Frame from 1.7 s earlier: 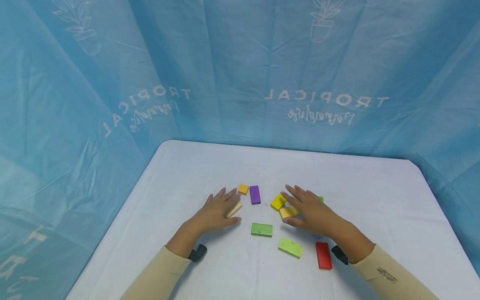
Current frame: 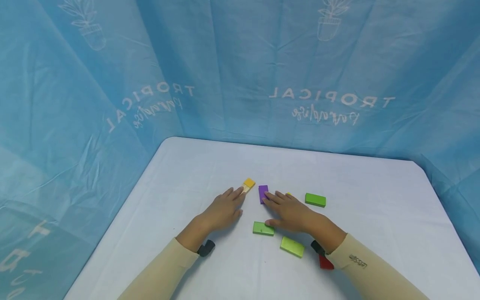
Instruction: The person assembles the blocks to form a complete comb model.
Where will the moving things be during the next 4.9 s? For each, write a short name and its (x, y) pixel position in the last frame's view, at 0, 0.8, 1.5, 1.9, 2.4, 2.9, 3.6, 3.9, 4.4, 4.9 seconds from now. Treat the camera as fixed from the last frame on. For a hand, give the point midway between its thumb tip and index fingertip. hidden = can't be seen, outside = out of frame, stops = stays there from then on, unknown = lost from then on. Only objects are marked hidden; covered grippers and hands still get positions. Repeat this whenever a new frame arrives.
small orange square block: (249, 183) (257, 174) (259, 170) (259, 169) (257, 167) (258, 168) (258, 168) (259, 166) (258, 167) (261, 164)
natural wood block: (243, 192) (253, 181) (254, 181) (255, 181) (256, 181) (255, 180) (255, 179) (256, 177) (255, 179) (258, 175)
purple block: (264, 194) (277, 195) (281, 196) stops
bright yellow block: (289, 196) hidden hidden hidden hidden (307, 199) (307, 198) (307, 198) hidden hidden
left hand: (239, 202) (248, 190) (254, 179) (249, 174) (249, 172) (247, 170) (249, 172) (250, 173) (252, 176) unknown
right hand: (259, 210) (270, 212) (275, 214) (276, 214) (276, 211) (265, 199) (257, 192) (257, 191) (267, 193) (279, 199)

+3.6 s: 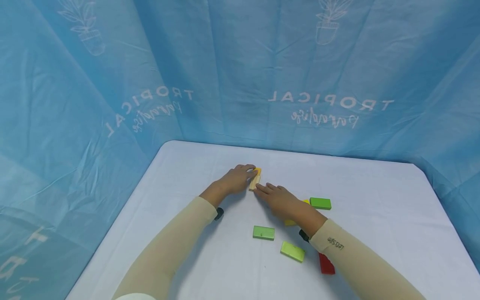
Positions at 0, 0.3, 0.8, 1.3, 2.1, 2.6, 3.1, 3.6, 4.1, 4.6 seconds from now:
small orange square block: (258, 171) (258, 169) (258, 170) (260, 167) (264, 161) (264, 157) stops
natural wood block: (254, 182) (255, 180) (255, 182) (257, 178) (261, 171) (262, 167) stops
purple block: (280, 196) (280, 196) (280, 196) (280, 196) (280, 196) (280, 195) (279, 194) (275, 193) (271, 192) (270, 191)
right hand: (257, 196) (257, 195) (267, 196) (279, 202) (280, 207) unknown

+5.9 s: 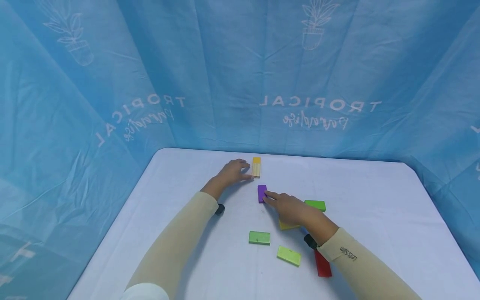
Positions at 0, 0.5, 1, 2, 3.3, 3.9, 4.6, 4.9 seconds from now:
purple block: (262, 194) (259, 191) (257, 188) (257, 189) (255, 186) stops
left hand: (246, 171) (241, 178) (242, 191) (246, 209) (250, 201) unknown
right hand: (265, 207) (261, 204) (253, 201) (276, 216) (281, 225) unknown

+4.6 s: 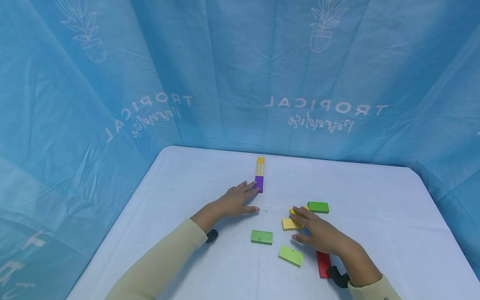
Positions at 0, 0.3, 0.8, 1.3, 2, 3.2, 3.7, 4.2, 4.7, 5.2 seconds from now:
medium green block: (262, 238) (262, 238) (262, 238) (262, 238) (263, 237) (255, 209) (253, 209) (253, 208) (254, 204) (255, 204)
bright yellow block: (299, 212) (299, 212) (299, 212) (299, 212) (308, 213) (317, 215) (315, 208) (309, 194) (305, 185) (303, 181)
dark green block: (318, 208) (318, 208) (318, 208) (318, 208) (327, 206) (332, 205) (329, 198) (322, 187) (318, 179) (317, 174)
light blue block: (308, 231) (308, 231) (308, 231) (308, 231) (308, 231) (308, 231) (312, 217) (305, 202) (301, 192) (299, 187)
red block: (324, 264) (324, 264) (324, 264) (324, 264) (324, 264) (324, 258) (317, 233) (308, 217) (303, 206) (301, 200)

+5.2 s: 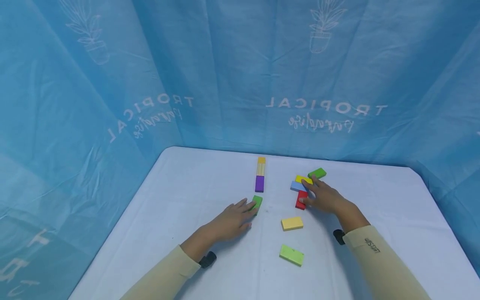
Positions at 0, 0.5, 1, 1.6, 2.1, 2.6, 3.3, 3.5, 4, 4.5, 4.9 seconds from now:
pale yellow block: (292, 223) (292, 223) (292, 223) (291, 224) (288, 222) (287, 222) (277, 221) (273, 221) (269, 220) (265, 219) (263, 218)
right hand: (296, 192) (295, 191) (294, 212) (286, 236) (283, 238) (277, 237) (269, 236) (266, 235) (262, 235) (259, 234) (259, 232)

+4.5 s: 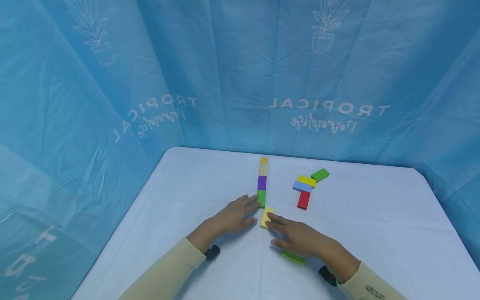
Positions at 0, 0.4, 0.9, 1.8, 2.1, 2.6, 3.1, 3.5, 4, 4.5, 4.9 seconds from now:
pale yellow block: (267, 218) (265, 218) (263, 216) (260, 216) (259, 216) hidden hidden hidden (259, 214) stops
lime green block: (293, 257) (293, 257) (293, 257) (293, 257) (293, 257) (293, 257) (293, 257) (293, 257) (293, 255) (287, 247) (282, 241)
right hand: (262, 233) (261, 231) (260, 228) (260, 228) (263, 228) (273, 237) (281, 241) (285, 245) (290, 254) (284, 250) (277, 243)

